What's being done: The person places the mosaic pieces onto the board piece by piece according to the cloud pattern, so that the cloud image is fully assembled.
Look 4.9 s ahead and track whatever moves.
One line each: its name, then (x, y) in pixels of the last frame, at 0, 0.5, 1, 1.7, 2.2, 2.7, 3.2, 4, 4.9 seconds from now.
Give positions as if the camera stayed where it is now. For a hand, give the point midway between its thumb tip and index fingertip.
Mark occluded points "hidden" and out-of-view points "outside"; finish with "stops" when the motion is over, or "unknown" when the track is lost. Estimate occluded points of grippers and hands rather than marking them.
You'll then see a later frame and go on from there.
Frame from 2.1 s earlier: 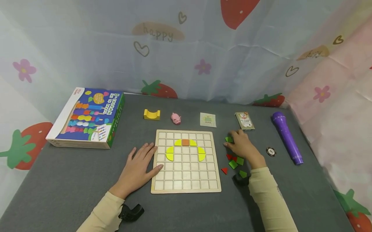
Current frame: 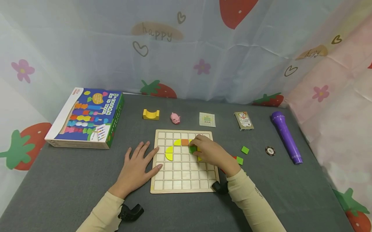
green square tile: (245, 150) (245, 150) (245, 150) (245, 149) (245, 148) (235, 143) (208, 144) (186, 149) (185, 149)
right hand: (189, 149) (189, 149) (198, 145) (236, 146) (238, 146) (229, 142) (203, 144) (184, 149) (184, 148)

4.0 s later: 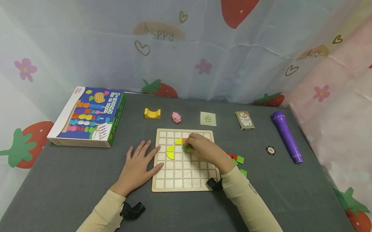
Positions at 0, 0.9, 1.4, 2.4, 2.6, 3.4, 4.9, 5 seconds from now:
green square tile: (241, 160) (241, 160) (240, 159) (240, 158) (240, 156) (202, 149) (178, 148) (178, 148)
right hand: (185, 148) (185, 147) (212, 143) (233, 155) (232, 153) (199, 148) (176, 148) (177, 148)

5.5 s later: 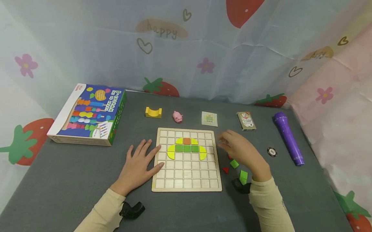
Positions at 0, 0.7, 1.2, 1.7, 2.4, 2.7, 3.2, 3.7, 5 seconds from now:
green square tile: (243, 181) (242, 182) (234, 172) (233, 173) (207, 159) (198, 156) (195, 156) stops
green square tile: (244, 175) (242, 173) (241, 169) (241, 164) stops
right hand: (214, 143) (236, 179) (230, 170) (229, 170) (206, 157) (196, 155) (193, 155) (193, 156) (233, 161)

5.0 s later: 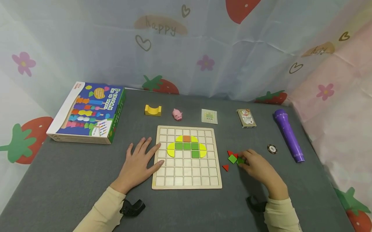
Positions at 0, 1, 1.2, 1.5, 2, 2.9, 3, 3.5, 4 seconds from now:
green square tile: (241, 160) (207, 157) (198, 155) (189, 154) stops
right hand: (233, 159) (206, 158) (196, 156) (187, 154) (185, 154) (213, 150) (216, 152) (226, 153) (226, 154)

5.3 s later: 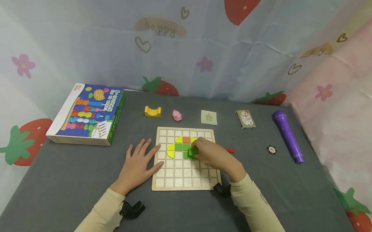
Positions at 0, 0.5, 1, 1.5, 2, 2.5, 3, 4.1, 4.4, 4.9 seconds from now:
green square tile: (192, 153) (180, 154) stops
red triangle tile: (232, 151) (232, 151) (232, 151) (232, 151) (232, 150) (231, 150) (213, 150) (178, 165) stops
right hand: (191, 151) (179, 154) (178, 154) (216, 141) (226, 147) (225, 148) (209, 147) (176, 161) stops

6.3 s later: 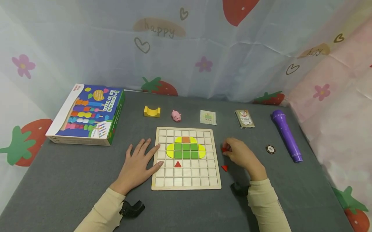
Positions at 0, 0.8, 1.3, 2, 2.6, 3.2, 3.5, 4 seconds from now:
red triangle tile: (224, 150) (207, 148) (191, 157) (186, 164) stops
right hand: (218, 148) (202, 148) (189, 155) (183, 161) (183, 161) (183, 161) (195, 154) (220, 160)

